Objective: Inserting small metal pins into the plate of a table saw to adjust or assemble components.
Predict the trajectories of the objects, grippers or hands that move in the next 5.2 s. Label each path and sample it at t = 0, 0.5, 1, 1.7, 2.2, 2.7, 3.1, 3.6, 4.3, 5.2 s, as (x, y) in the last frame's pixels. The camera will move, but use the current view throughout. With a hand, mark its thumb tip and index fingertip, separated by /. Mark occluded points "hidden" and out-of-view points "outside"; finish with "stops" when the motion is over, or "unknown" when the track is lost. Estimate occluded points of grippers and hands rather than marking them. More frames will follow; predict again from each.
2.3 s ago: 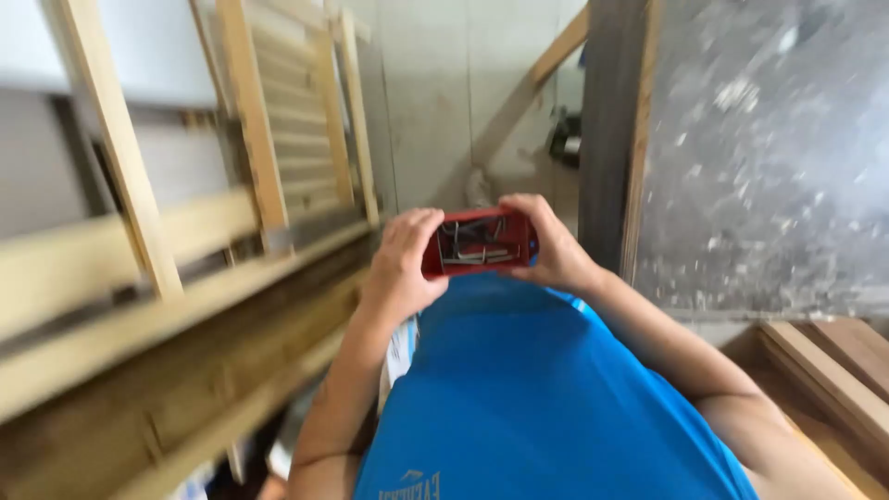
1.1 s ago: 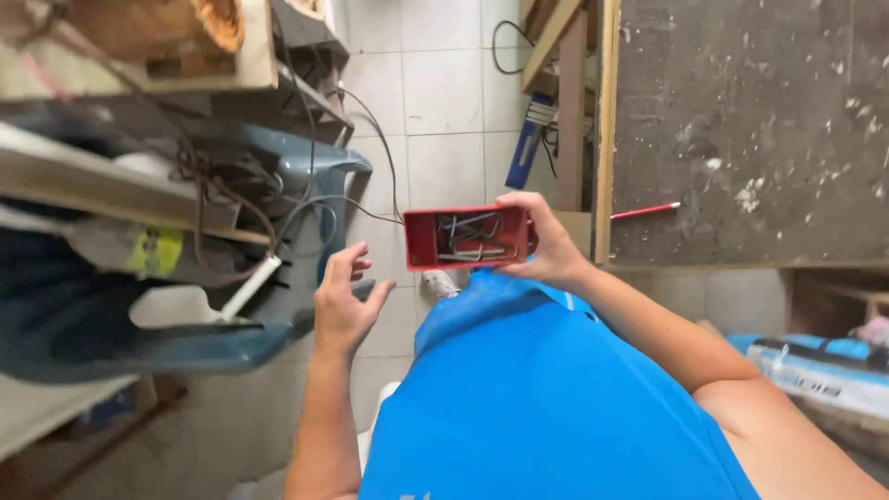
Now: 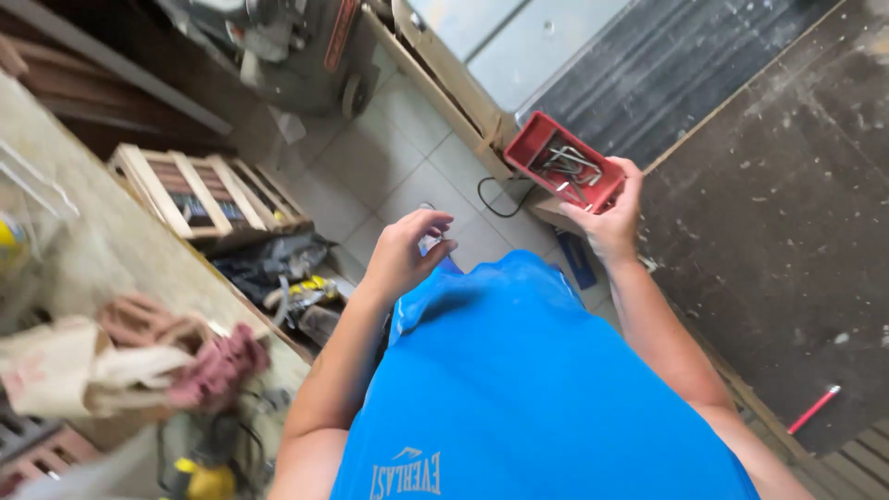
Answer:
red plastic bin of hex keys: (564, 164) (575, 54) (557, 54) (563, 62) (557, 75) (546, 70) (545, 70) (553, 60) stops
left hand: (451, 244)/(454, 220) (488, 60)/(499, 32) (499, 5)/(507, 1) (564, 42)/(564, 46) (571, 23)/(566, 25) outside outside outside outside (529, 38)/(523, 50)
right hand: (556, 204)/(614, 159) (559, 73)/(626, 32) (550, 61)/(607, 13) (551, 67)/(607, 22) (544, 79)/(609, 37) (540, 69)/(601, 44) (538, 77)/(602, 43) (537, 56)/(609, 35) (583, 52)/(581, 63) (553, 86)/(560, 90)

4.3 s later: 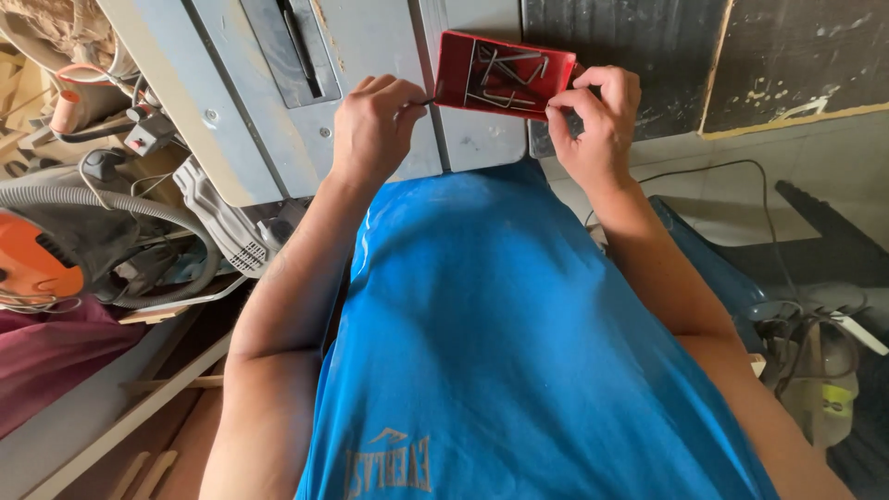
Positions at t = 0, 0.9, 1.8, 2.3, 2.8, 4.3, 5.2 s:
thin metal hex key: hidden hidden hidden hidden hidden (402, 163) (348, 129)
left hand: (418, 102)/(420, 101) (470, 97)/(476, 109) (494, 113)/(485, 104) (484, 108)/(489, 104) (522, 114)/(502, 105) (388, 166)/(384, 139) (338, 131)/(345, 129)
right hand: (550, 100)/(555, 102) (543, 120)/(554, 116) (534, 109)/(544, 117) (536, 110)/(549, 113) (533, 110)/(547, 112) (412, 169)/(411, 165) (498, 116)/(509, 78)

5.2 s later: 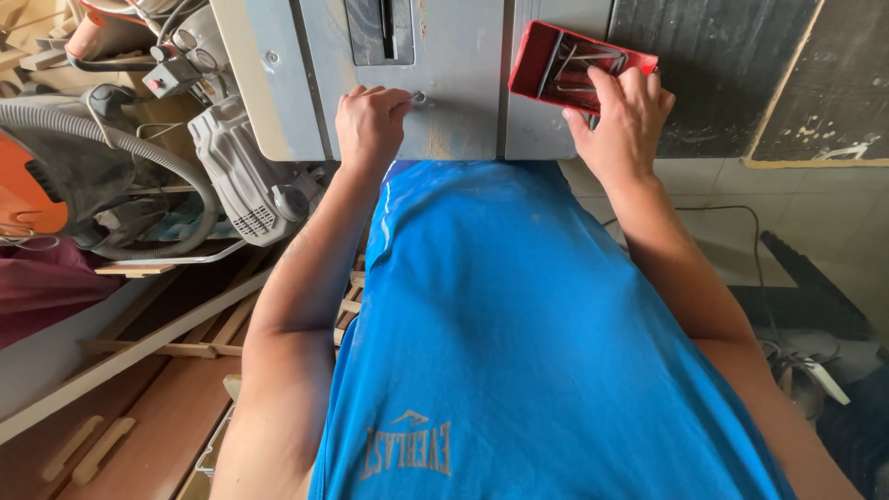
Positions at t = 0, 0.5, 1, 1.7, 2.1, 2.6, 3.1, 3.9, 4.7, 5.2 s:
thin metal hex key: (414, 99) (418, 97) (437, 102) (533, 98) hidden hidden hidden hidden hidden hidden
dark metal hex key: hidden hidden hidden hidden (591, 120) (483, 145) (409, 100) (424, 100) stops
left hand: (404, 99)/(411, 99) (397, 98)/(409, 108) (439, 114)/(437, 114) (524, 107)/(522, 102) (582, 119)/(616, 86) (479, 142)/(467, 128) (403, 96)/(407, 79) (402, 93)/(415, 104) (405, 91)/(416, 102) (410, 95)/(416, 99)
right hand: (568, 111)/(591, 74) (567, 112)/(590, 77) (599, 107)/(617, 99) (599, 77)/(601, 81) (593, 127)/(598, 127) (494, 146)/(494, 148) (494, 142)/(503, 137) (527, 144)/(536, 143) stops

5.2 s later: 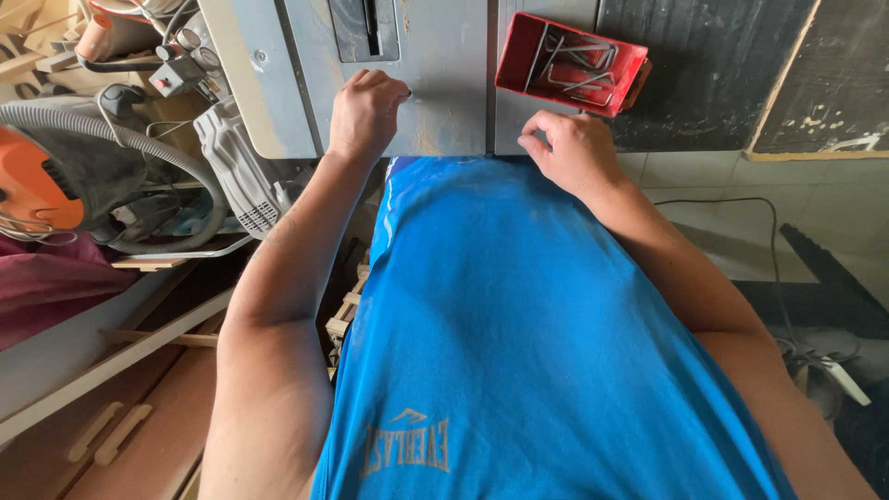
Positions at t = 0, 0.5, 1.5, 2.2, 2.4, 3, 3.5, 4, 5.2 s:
dark metal hex key: (408, 92) (412, 91) (388, 85) (399, 95) stops
left hand: (398, 88)/(404, 92) (396, 91)/(403, 97) (391, 93)/(382, 109) (391, 97)/(381, 105) (385, 89)/(381, 102) (387, 86)/(386, 92) (387, 86)/(389, 91) (383, 83)/(381, 93) (389, 90)/(390, 88)
right hand: (519, 138)/(529, 136) (511, 141)/(520, 137) (525, 147)/(535, 144) (417, 92)/(413, 89) (407, 88)/(405, 86) stops

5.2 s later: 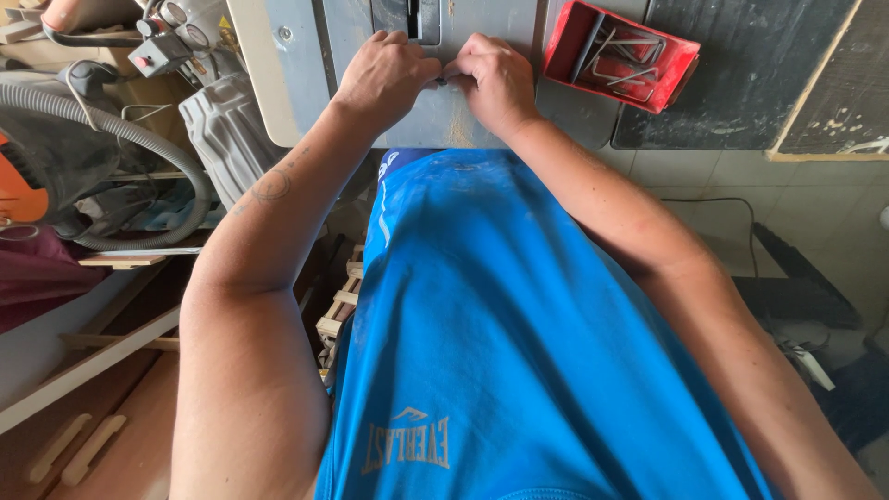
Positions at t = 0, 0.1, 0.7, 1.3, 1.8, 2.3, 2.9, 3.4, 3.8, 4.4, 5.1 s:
dark metal hex key: (440, 79) (441, 79) (441, 82) (443, 78) (444, 79) (444, 83) (440, 88) (442, 93) (442, 95) (446, 99) (440, 87)
left hand: (428, 76)/(429, 74) (427, 74)/(428, 75) (428, 75)/(428, 77) (422, 73)/(426, 79) (421, 75)/(426, 82) (416, 88)/(426, 96) (424, 101)/(429, 104) (438, 93)/(431, 109) (447, 93)/(426, 116) (451, 97)/(448, 122) (447, 104)/(430, 101)
right hand: (452, 71)/(445, 71) (452, 71)/(445, 72) (440, 82)/(444, 76) (460, 64)/(447, 71) (446, 66)/(446, 72) (447, 60)/(448, 77) (444, 65)/(445, 79) (447, 66)/(450, 83) (445, 72)/(451, 86) (444, 83)/(453, 91) (471, 74)/(463, 75)

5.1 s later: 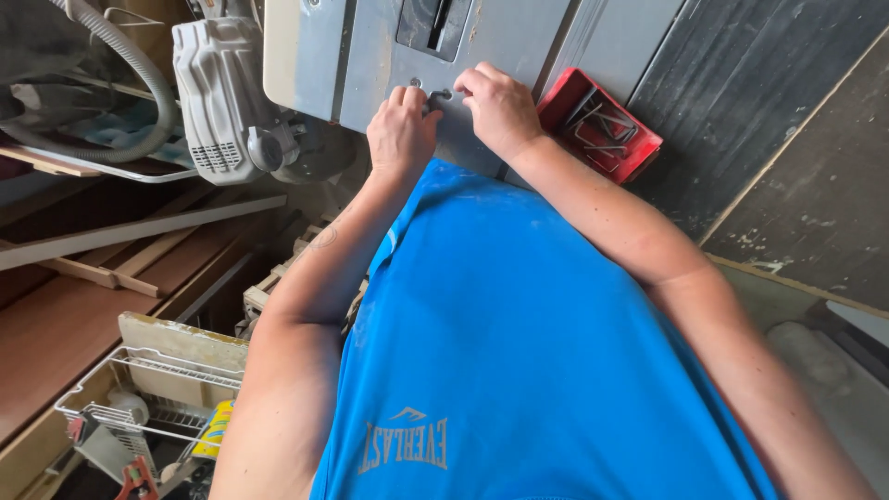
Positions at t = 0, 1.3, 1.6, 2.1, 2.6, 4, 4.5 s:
dark metal hex key: (436, 96) (411, 86) (413, 85) (408, 86) stops
left hand: (439, 113)/(423, 105) (397, 82)/(398, 84) (386, 79)/(395, 90) (403, 79)/(393, 89) (408, 85)/(404, 74) (394, 70)/(395, 80) (397, 82)/(393, 88)
right hand: (467, 94)/(460, 92) (449, 97)/(452, 98) (432, 88)/(433, 84) (407, 72)/(411, 80) (408, 77)/(413, 77) (414, 71)/(413, 81) (404, 67)/(416, 82)

